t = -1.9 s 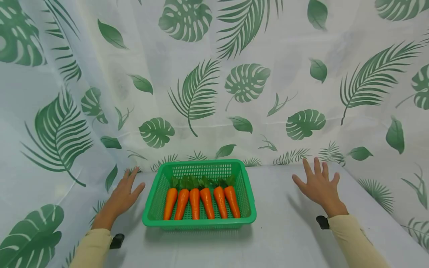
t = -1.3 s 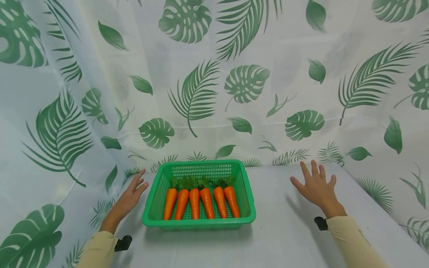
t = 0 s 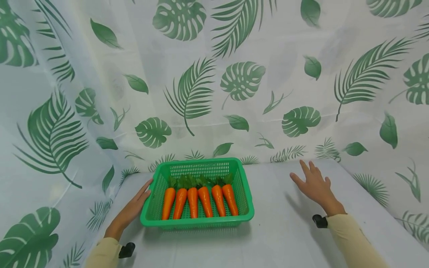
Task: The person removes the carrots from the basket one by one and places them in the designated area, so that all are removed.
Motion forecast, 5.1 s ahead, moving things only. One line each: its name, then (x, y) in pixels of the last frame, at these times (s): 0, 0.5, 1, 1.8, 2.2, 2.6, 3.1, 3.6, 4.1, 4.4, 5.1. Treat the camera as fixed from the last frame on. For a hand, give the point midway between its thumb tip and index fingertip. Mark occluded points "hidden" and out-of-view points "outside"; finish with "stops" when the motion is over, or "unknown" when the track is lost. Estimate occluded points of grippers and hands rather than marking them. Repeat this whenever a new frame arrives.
right hand: (303, 168) (299, 162) (283, 152) (239, 142) (217, 142) (196, 149) (182, 160) (176, 172) (174, 180) stops

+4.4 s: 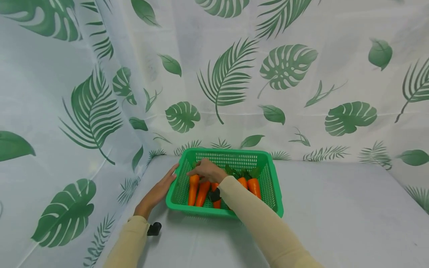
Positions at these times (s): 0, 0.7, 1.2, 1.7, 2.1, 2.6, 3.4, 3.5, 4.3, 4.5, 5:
light orange carrot: (193, 188) (192, 188) (189, 187) (187, 182) (188, 179) (194, 172) (201, 172) (202, 172) (208, 172) (214, 168) (230, 163)
right hand: (199, 169) (200, 170) (196, 167) (195, 161) (195, 159) (203, 153) (210, 151) (211, 151) (218, 151) (223, 148) (241, 143)

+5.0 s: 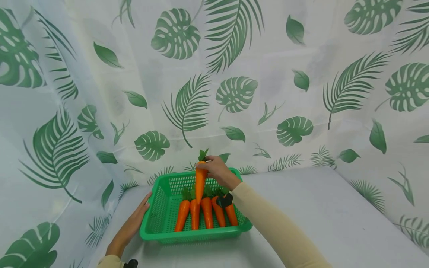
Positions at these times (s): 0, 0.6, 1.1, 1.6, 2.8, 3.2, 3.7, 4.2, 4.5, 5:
light orange carrot: (200, 180) (221, 174) (241, 174) (257, 182) (258, 202) stops
right hand: (208, 161) (228, 156) (246, 156) (261, 163) (261, 185) (262, 188) (260, 192) (263, 187) (265, 180) (263, 171)

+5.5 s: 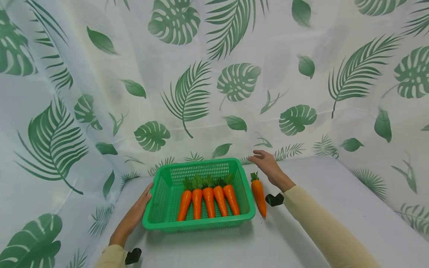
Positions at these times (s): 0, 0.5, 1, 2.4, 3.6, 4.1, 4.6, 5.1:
dark orange carrot: (184, 204) (184, 204) (184, 204) (184, 204) (183, 204) (183, 206) (179, 206) (175, 207)
right hand: (258, 155) (248, 152) (241, 150) (206, 162) (189, 182) (185, 187) (183, 188) (180, 191)

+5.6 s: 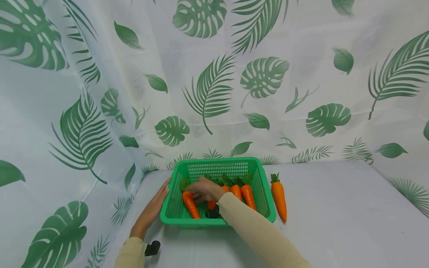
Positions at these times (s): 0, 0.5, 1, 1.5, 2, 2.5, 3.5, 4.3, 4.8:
dark orange carrot: (190, 204) (190, 203) (189, 200) (193, 196) (195, 189) (202, 183) (223, 173) (251, 169) (270, 171)
right hand: (195, 189) (191, 192) (192, 187) (195, 180) (198, 173) (205, 168) (228, 157) (254, 153) (270, 155)

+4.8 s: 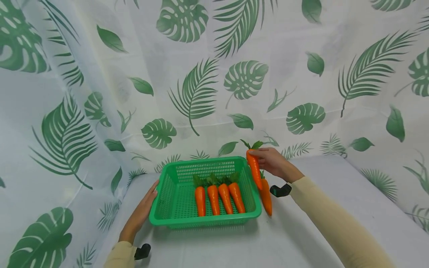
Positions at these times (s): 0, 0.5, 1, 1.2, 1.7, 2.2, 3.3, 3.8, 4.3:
dark orange carrot: (255, 167) (268, 172) (277, 181) (278, 183) (281, 188) (280, 191) (280, 194) (280, 193) (283, 193)
right hand: (255, 153) (268, 158) (278, 165) (280, 168) (284, 173) (284, 177) (285, 180) (285, 177) (296, 166)

